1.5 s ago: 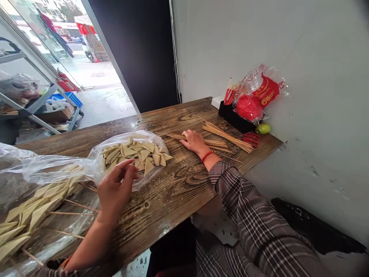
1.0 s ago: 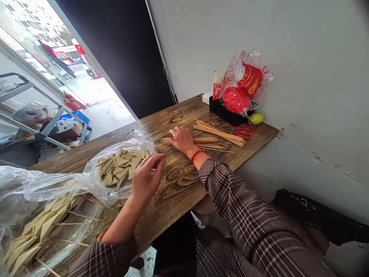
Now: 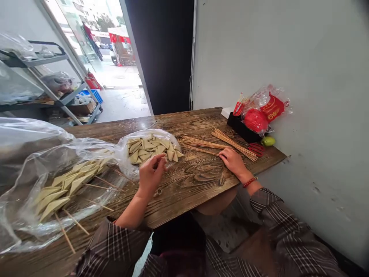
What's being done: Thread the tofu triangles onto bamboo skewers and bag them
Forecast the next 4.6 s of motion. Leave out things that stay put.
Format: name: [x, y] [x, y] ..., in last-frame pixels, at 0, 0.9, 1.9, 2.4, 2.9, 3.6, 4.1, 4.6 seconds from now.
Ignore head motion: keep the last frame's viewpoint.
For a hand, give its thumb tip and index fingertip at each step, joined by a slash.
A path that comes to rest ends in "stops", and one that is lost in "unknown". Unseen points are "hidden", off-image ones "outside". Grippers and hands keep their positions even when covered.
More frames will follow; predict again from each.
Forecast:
bamboo skewer: [205, 152] [208, 149] [200, 150] [197, 133] [183, 132] [190, 132] [182, 132] [170, 152]
tofu triangle: hidden hidden hidden hidden hidden hidden [155, 157] [148, 153]
left hand: [164, 160]/[166, 156] [171, 167]/[174, 167] [163, 162]/[166, 161] [153, 160]/[156, 154] [161, 177]/[160, 171] [166, 165]/[161, 162] [160, 158]/[157, 158] [146, 153]/[146, 153]
right hand: [220, 156]/[218, 157] [219, 153]/[215, 152] [204, 152]/[205, 152] [201, 140]/[200, 136] [174, 138]/[176, 138] [182, 135]/[183, 138] [179, 136]/[173, 138] [163, 152]/[159, 158]

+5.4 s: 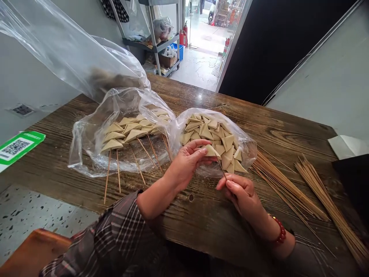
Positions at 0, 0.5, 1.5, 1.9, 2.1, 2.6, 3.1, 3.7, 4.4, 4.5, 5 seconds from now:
tofu triangle: [210, 152] [211, 151] [208, 152] [208, 152] [208, 152] [208, 152] [208, 152] [211, 154] [216, 155] [216, 155] [214, 158]
left hand: [210, 149]/[210, 145] [207, 150]/[209, 144] [206, 148]/[210, 145] [206, 148]/[210, 146] [207, 149]/[210, 145] [207, 150]/[211, 147] [206, 150]/[211, 147] [210, 151]/[212, 147] [217, 157]/[216, 151] [217, 157]/[216, 149] [215, 157]/[220, 158]
right hand: [225, 180]/[217, 190] [221, 179]/[209, 166] [218, 174]/[210, 158] [218, 174]/[209, 158] [218, 173]/[209, 158] [217, 174]/[209, 159] [217, 174]/[209, 159] [218, 172]/[209, 158] [219, 169]/[212, 162] [219, 169]/[212, 163] [214, 173]/[209, 172]

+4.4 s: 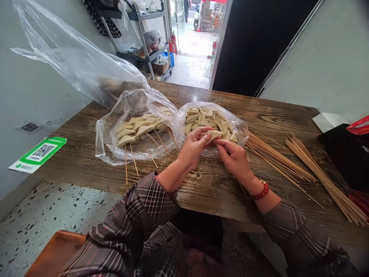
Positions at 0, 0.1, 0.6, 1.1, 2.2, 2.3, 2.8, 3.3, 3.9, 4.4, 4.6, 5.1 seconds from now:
bamboo skewer: [223, 151] [222, 150] [220, 154] [219, 153] [222, 152] [223, 152] [241, 135] [241, 134] [231, 146] [225, 150] stops
tofu triangle: [214, 135] [214, 135] [212, 136] [212, 136] [216, 135] [218, 136] [241, 123] [238, 124] [226, 135] [220, 141] stops
tofu triangle: hidden hidden hidden hidden hidden hidden hidden [216, 135] [205, 119] [201, 121] stops
left hand: [214, 133]/[214, 131] [214, 133]/[213, 130] [212, 131]/[217, 135] [213, 131]/[217, 135] [217, 131]/[220, 134] [219, 132]/[222, 133] [219, 135]/[215, 135] [213, 138]/[215, 132] [207, 123]/[202, 119] [200, 118]/[202, 118] stops
right hand: [218, 147]/[211, 142] [218, 147]/[211, 143] [214, 150]/[210, 151] [214, 149]/[211, 152] [215, 146]/[210, 147] [216, 145]/[211, 147] [241, 133]/[234, 132] [241, 133]/[232, 133] [229, 145]/[222, 143] [225, 149]/[219, 149] stops

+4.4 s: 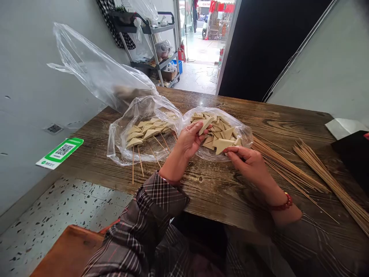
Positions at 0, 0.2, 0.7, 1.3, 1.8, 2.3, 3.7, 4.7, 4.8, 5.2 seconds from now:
tofu triangle: [205, 125] [205, 125] [206, 126] [211, 125] [213, 128] [215, 129] [214, 133] [216, 131] [217, 132] [219, 132]
left hand: [204, 123]/[206, 123] [204, 123]/[206, 122] [205, 124]/[206, 123] [211, 124]/[209, 123] [215, 127]/[212, 126] [214, 127]/[214, 124] [214, 123]/[220, 128] [219, 127]/[225, 133] stops
right hand: [228, 154]/[222, 153] [228, 154]/[222, 154] [228, 154]/[222, 153] [228, 153]/[222, 154] [226, 153]/[221, 153] [226, 153]/[220, 153] [222, 152]/[218, 152] stops

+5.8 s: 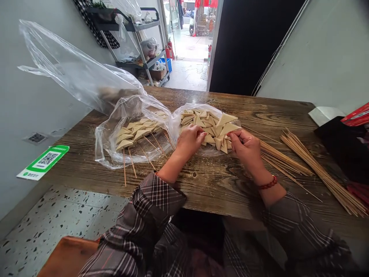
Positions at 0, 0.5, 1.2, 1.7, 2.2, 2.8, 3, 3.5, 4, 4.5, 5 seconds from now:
bamboo skewer: [231, 136] [229, 136] [224, 142] [220, 147] [218, 149] stops
tofu triangle: [228, 129] [227, 129] [220, 134] [216, 140] [213, 143] stops
tofu triangle: [225, 119] [224, 120] [215, 127] [210, 132] [207, 135] stops
tofu triangle: hidden [208, 136] [202, 123] [195, 122] [190, 121] [190, 122] [190, 122] [191, 122] [195, 121] stops
left hand: [206, 134]/[204, 136] [211, 140]/[209, 140] [200, 121]/[197, 121] [195, 121]/[190, 120] [188, 120]/[192, 118] [189, 121]/[192, 119] [189, 121]/[192, 119] [190, 121]/[191, 117] [194, 119]/[193, 118] [192, 118]/[194, 118] [194, 117]/[199, 119]
right hand: [230, 135]/[227, 138] [228, 135]/[226, 139] [222, 141]/[220, 145] [219, 146]/[216, 149] [217, 149]/[214, 151] [217, 149]/[214, 152] [217, 150]/[213, 152] [217, 149]/[214, 151] [217, 148]/[214, 152] [215, 148]/[213, 153] [214, 150]/[211, 154]

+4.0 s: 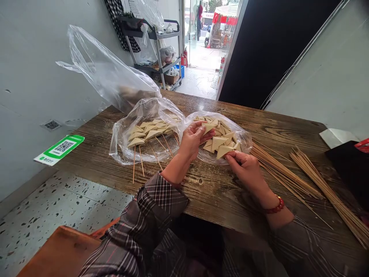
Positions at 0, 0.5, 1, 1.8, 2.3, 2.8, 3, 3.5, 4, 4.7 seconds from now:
bamboo skewer: [228, 157] [226, 157] [225, 159] [224, 158] [223, 158] [223, 156] [223, 156] [223, 156] [221, 154] [220, 156]
tofu triangle: [223, 151] [222, 151] [221, 152] [220, 151] [219, 151] [219, 150] [219, 149] [219, 148] [215, 145] [215, 147]
tofu triangle: [218, 143] [217, 143] [216, 144] [215, 143] [215, 143] [214, 142] [214, 142] [216, 140] [212, 137] [211, 139]
left hand: [208, 126]/[206, 124] [206, 124]/[208, 124] [208, 124]/[213, 126] [211, 126]/[216, 129] [214, 127]/[217, 131] [214, 127]/[217, 131] [214, 127]/[218, 132] [214, 128]/[220, 131] [208, 127]/[215, 129] [210, 129]/[215, 132]
right hand: [227, 156]/[223, 160] [226, 156]/[222, 161] [224, 158]/[220, 161] [222, 158]/[219, 162] [221, 157]/[219, 161] [221, 155]/[219, 160] [220, 155]/[219, 160] [220, 154]/[218, 158] [221, 156]/[215, 153] [221, 158]/[218, 153]

